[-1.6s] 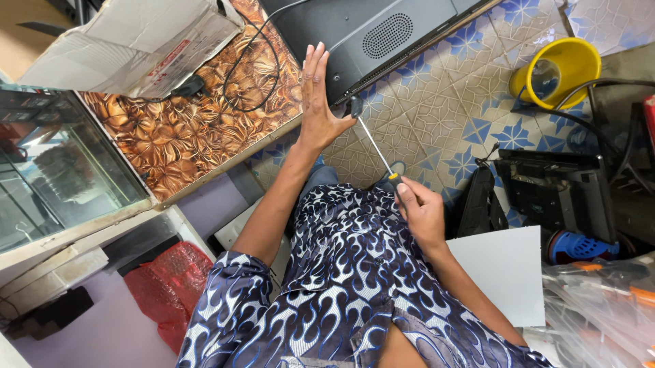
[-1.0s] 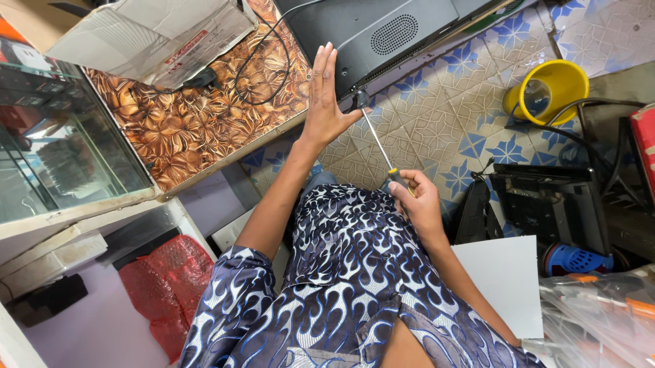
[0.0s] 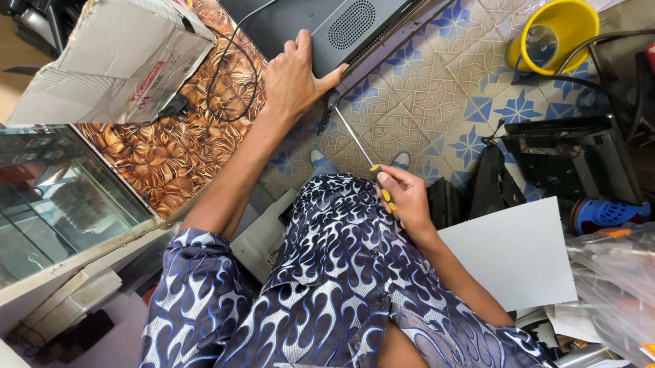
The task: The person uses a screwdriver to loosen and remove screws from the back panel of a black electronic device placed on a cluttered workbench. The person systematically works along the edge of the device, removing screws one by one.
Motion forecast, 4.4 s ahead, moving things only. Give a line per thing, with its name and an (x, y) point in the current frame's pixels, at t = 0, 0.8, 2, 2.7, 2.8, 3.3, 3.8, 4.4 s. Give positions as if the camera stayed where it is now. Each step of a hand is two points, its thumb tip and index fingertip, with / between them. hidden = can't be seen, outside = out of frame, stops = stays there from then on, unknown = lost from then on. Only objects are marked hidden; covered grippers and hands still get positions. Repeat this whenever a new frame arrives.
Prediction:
yellow and black screwdriver: (372, 165) (381, 160) (382, 156) (381, 153) stops
black flat-screen TV: (327, 26) (319, 39) stops
left hand: (347, 65)/(306, 53) (341, 108)/(335, 106) (322, 79)/(344, 103) (326, 83)/(342, 100) (326, 83)/(342, 101) (325, 84)/(342, 101) (325, 84)/(341, 104) (324, 82)/(340, 107)
right hand: (380, 175)/(373, 167) (384, 177)/(388, 162) (383, 172)/(391, 155) (383, 167)/(388, 150) (384, 167)/(389, 152) (385, 170)/(389, 153) (385, 167)/(389, 151) (395, 158)/(382, 161)

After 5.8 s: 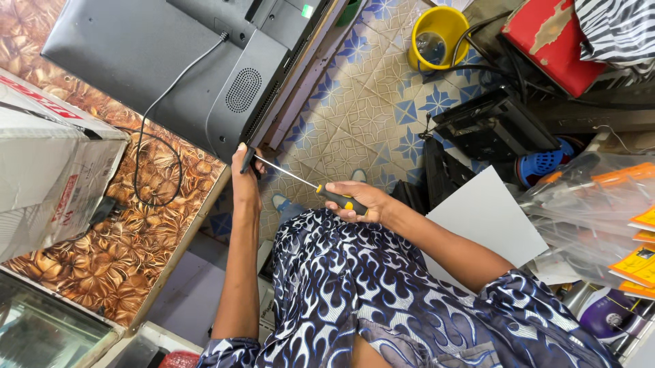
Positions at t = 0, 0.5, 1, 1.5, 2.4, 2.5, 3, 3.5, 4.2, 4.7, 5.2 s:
left hand: (241, 144)/(262, 161) (241, 145)/(262, 161) (237, 149)/(256, 164) (240, 146)/(261, 160) (236, 142)/(257, 154) (237, 142)/(258, 155) (243, 175)/(224, 166) (256, 157)/(190, 134) (244, 149)/(188, 123) (262, 158)/(187, 124) (247, 162)/(188, 127)
right hand: (328, 185)/(324, 194) (330, 185)/(329, 193) (318, 201)/(319, 187) (322, 199)/(327, 186) (327, 187)/(324, 197) (325, 181)/(317, 196) (320, 196)/(322, 187) (315, 196)/(313, 185) (313, 190)/(321, 208) (312, 199)/(319, 194) (318, 184)/(316, 199)

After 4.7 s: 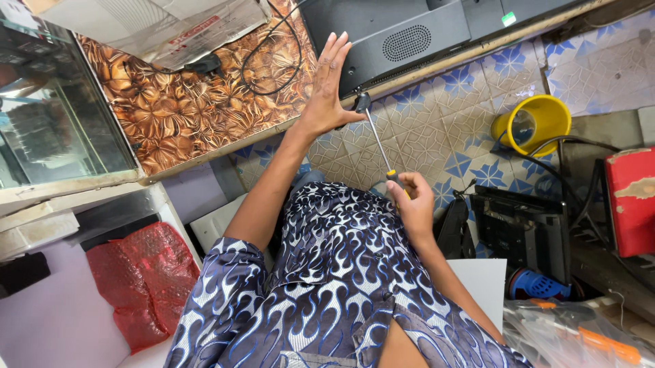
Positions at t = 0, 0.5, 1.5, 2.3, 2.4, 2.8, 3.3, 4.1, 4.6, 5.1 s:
black flat-screen TV: (414, 29) (414, 29) (414, 29) (414, 29) (414, 29) (414, 29) (414, 29) (416, 25) (428, 25) (430, 19)
left hand: (376, 118)/(350, 44) (363, 113)/(351, 46) (371, 112)/(354, 47) (376, 112)/(355, 47) (374, 111)/(354, 47) (364, 108)/(354, 47) (363, 113)/(351, 46) (361, 121)/(346, 44) stops
right hand: (390, 183)/(397, 182) (400, 175)/(388, 185) (397, 183)/(394, 179) (391, 183)/(392, 183) (391, 183)/(392, 182) (395, 181)/(388, 192) (383, 186)/(389, 185) (388, 183)/(393, 177) (391, 178)/(384, 198) (376, 189)/(382, 185)

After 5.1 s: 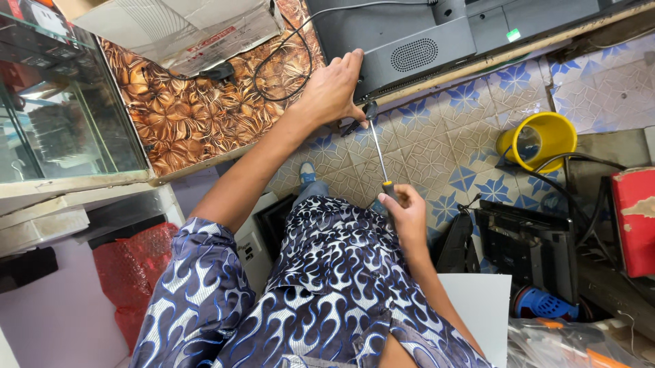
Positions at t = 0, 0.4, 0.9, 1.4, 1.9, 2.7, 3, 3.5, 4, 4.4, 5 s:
yellow and black screwdriver: (386, 179) (391, 178) (391, 175) (392, 173) stops
black flat-screen TV: (435, 33) (451, 15) (459, 9) (457, 12) (444, 17) (434, 28) (431, 23) (424, 37) (420, 45) (412, 59) (411, 53)
left hand: (366, 130)/(357, 52) (364, 128)/(366, 53) (362, 122)/(368, 48) (367, 121)/(366, 55) (372, 112)/(370, 51) (370, 111)/(375, 42) (370, 109)/(372, 43) (372, 113)/(374, 45) stops
right hand: (381, 197)/(386, 194) (392, 192)/(397, 183) (400, 185)/(385, 185) (397, 185)/(393, 184) (388, 188)/(393, 183) (401, 175)/(387, 183) (392, 182)/(397, 181) (401, 177)/(388, 185) (396, 184)/(402, 176) (404, 177)/(389, 183) (394, 185)/(398, 174)

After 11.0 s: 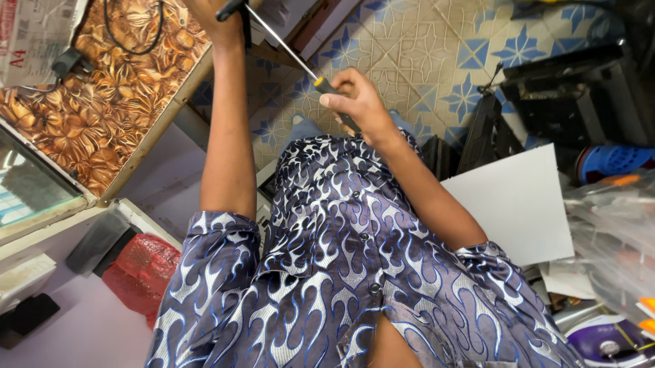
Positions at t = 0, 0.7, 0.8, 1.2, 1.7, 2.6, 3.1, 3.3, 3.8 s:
right hand: (324, 96)/(331, 88) (327, 93)/(336, 96) (322, 100)/(336, 85) (323, 90)/(323, 83) (320, 97)/(325, 83) (321, 91)/(326, 62) (334, 78)/(317, 90) (340, 73)/(321, 92) (318, 95)/(315, 97)

